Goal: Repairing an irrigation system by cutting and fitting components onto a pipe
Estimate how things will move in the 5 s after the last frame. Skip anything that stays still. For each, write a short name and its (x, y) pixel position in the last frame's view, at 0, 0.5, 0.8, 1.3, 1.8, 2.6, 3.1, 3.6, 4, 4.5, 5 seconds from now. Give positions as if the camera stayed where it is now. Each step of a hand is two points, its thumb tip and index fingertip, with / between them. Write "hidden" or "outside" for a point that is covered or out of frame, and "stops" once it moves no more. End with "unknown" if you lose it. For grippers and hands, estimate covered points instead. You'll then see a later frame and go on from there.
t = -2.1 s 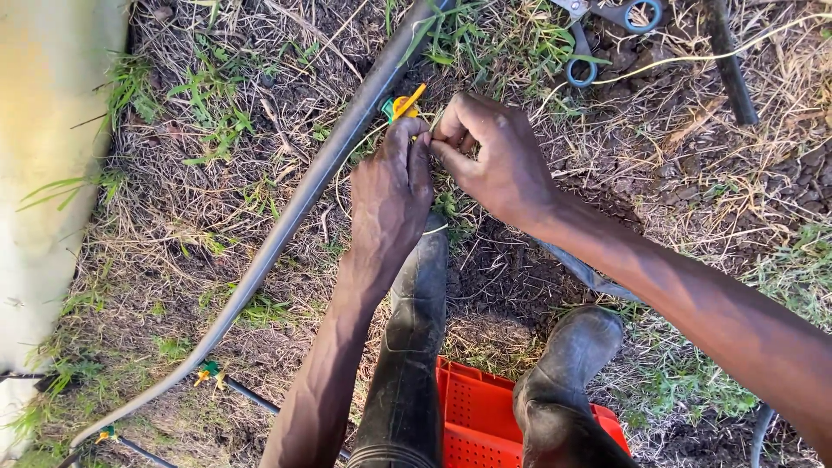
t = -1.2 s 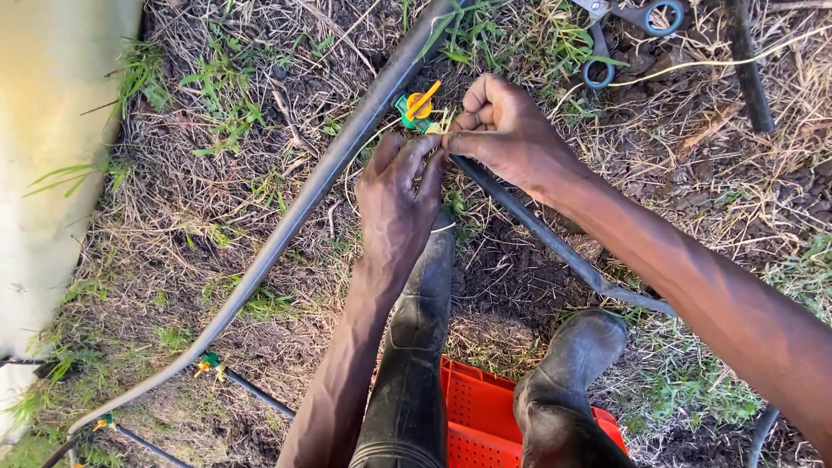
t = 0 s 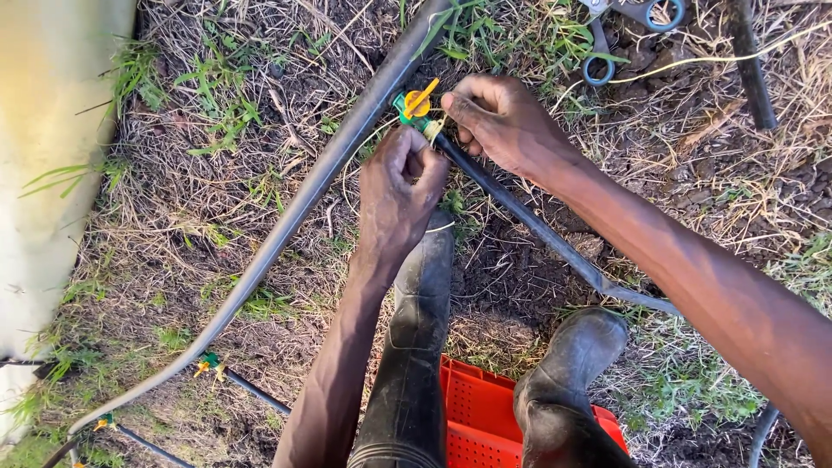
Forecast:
blue-handled scissors: (610, 20) (610, 20) (610, 20) (610, 20) (610, 20) (610, 20) (610, 20) (597, 54) (544, 164) (483, 259) (484, 214)
short piece of yellow twine: (433, 138) (430, 139) (432, 140) (416, 144) (420, 137) (423, 129) (422, 135) (410, 164) (402, 176) (419, 187) (421, 154)
left hand: (431, 157)/(424, 171) (423, 160)/(411, 177) (424, 170)/(412, 186) (394, 161)/(403, 175) (422, 141)/(439, 153) (410, 132)/(407, 141) (392, 140)/(396, 149) (392, 167)/(398, 151) (407, 202)/(421, 194) (451, 230)/(465, 233) (417, 171)/(420, 171)
right hand: (445, 104)/(447, 118) (444, 92)/(449, 106) (451, 88)/(442, 93) (448, 93)/(458, 112) (438, 107)/(441, 129) (439, 104)/(441, 118) (453, 89)/(458, 97) (571, 70)/(611, 27) (550, 196)/(557, 189) (501, 256)/(496, 254) (482, 252)/(491, 242)

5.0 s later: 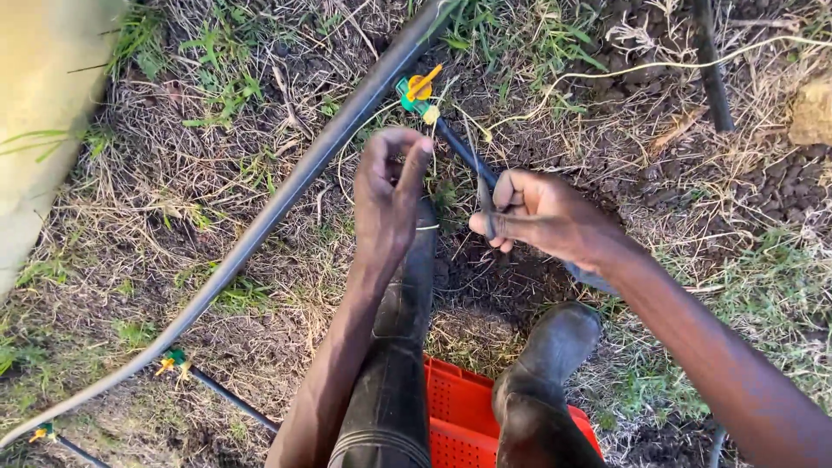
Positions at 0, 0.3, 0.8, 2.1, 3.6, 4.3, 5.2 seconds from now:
blue-handled scissors: (484, 195) (482, 188) (485, 172) (462, 153) (455, 162) (454, 159) (427, 179)
left hand: (428, 143)/(428, 148) (435, 137)/(432, 140) (425, 134)/(422, 133) (427, 144)/(426, 140) (427, 143)/(430, 141) (431, 145)/(429, 139) (399, 147)/(406, 136)
right hand: (481, 230)/(488, 223) (494, 225)/(499, 220) (499, 189)/(502, 188) (478, 175)/(503, 135) (462, 192)/(502, 154) (459, 197)/(493, 150) (452, 214)/(486, 186)

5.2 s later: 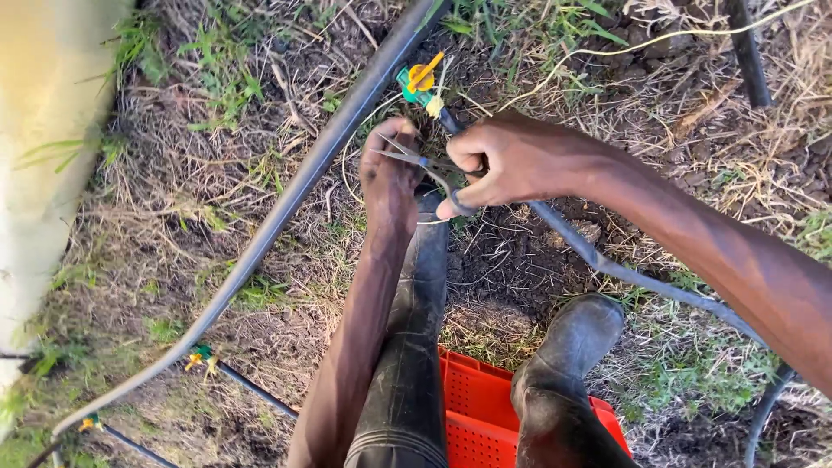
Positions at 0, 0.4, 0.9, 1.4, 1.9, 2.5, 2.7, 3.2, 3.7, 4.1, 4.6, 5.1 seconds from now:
blue-handled scissors: (429, 169) (494, 145) (515, 127) (501, 151) (446, 154) (425, 150) (430, 137) (437, 134) (435, 130) (435, 137) (440, 184) (439, 168)
short piece of yellow twine: (421, 124) (399, 205) (399, 205) (399, 205) (435, 106) stops
left hand: (402, 135)/(408, 122) (418, 123)/(428, 114) (442, 87)/(465, 104) (438, 98)/(442, 102) (428, 108)/(428, 100) (420, 105)/(422, 108) (423, 104)/(424, 103) (429, 105)/(430, 103) (434, 106)/(430, 105) (427, 108)/(425, 106) (425, 112)/(425, 113) (423, 104)/(423, 114)
right hand: (459, 203)/(492, 173) (502, 200)/(542, 186) (496, 175)/(550, 169) (493, 189)/(506, 194) (440, 187)/(435, 196) (399, 185)/(426, 166) (400, 167)/(427, 162) (410, 164)/(450, 176) (400, 152)/(432, 158) (402, 155)/(433, 171) (413, 218)/(435, 210) (414, 201)/(435, 196)

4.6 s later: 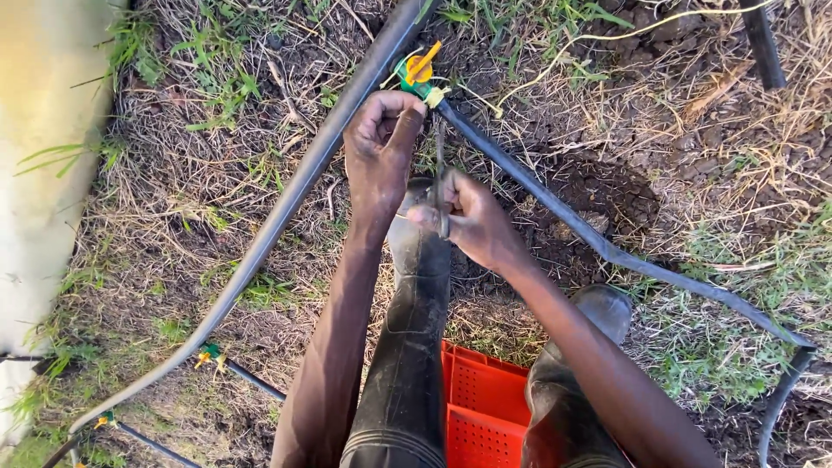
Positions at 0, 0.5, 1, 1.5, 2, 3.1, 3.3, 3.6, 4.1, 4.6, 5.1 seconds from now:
blue-handled scissors: (441, 182) (440, 166) (428, 154) (428, 157) (419, 161) (430, 132) (429, 128) (432, 127) (433, 128) (430, 118) (439, 110)
left hand: (423, 109)/(423, 111) (420, 101)/(420, 112) (416, 107)/(420, 108) (416, 104)/(418, 114) (414, 105)/(420, 112) (422, 100)/(421, 114) (422, 99)/(420, 117) (421, 97)/(423, 115) (423, 97)/(419, 119) (423, 97)/(424, 117) (423, 100)/(417, 127)
right hand: (414, 218)/(437, 209) (415, 201)/(436, 195) (403, 188)/(432, 181) (404, 200)/(426, 175) (420, 204)/(431, 185) (417, 161)/(443, 158) (415, 165)/(454, 166) (418, 155)/(419, 148) (417, 151)/(445, 169) (415, 137)/(425, 155) (434, 130)/(427, 153)

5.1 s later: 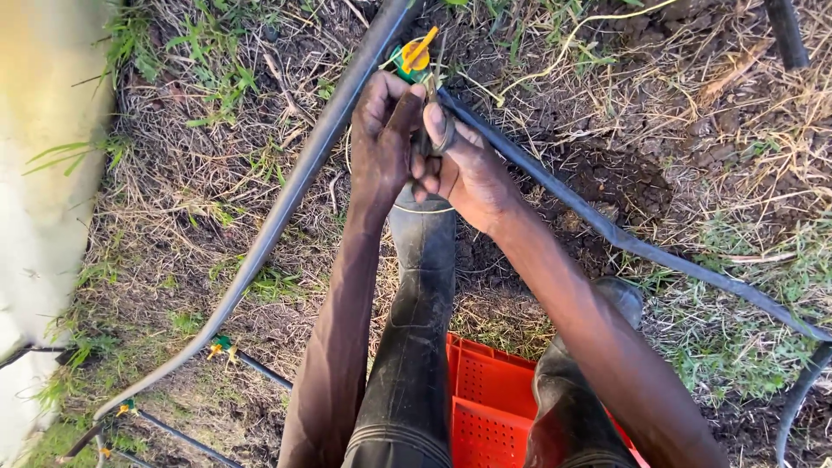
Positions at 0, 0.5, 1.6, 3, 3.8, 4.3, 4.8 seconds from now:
blue-handled scissors: (434, 99) (437, 110) (429, 143) (459, 232) (392, 176) (411, 174) (411, 176)
short piece of yellow twine: (424, 87) (428, 90) (375, 105) (332, 182) stops
thin black drip hose: (618, 237) (618, 237) (618, 237) (618, 237) (683, 276) (628, 244) (572, 229)
left hand: (419, 88)/(413, 116) (419, 88)/(410, 120) (409, 90)/(410, 112) (471, 212)/(473, 182) (393, 74)/(409, 112) (390, 72)/(421, 104) (387, 79)/(424, 77)
right hand: (429, 120)/(423, 144) (427, 131)/(458, 158) (433, 177)/(467, 197) (450, 261)/(468, 257) (423, 101)/(435, 76) (418, 95)/(432, 84) (469, 147)/(457, 141)

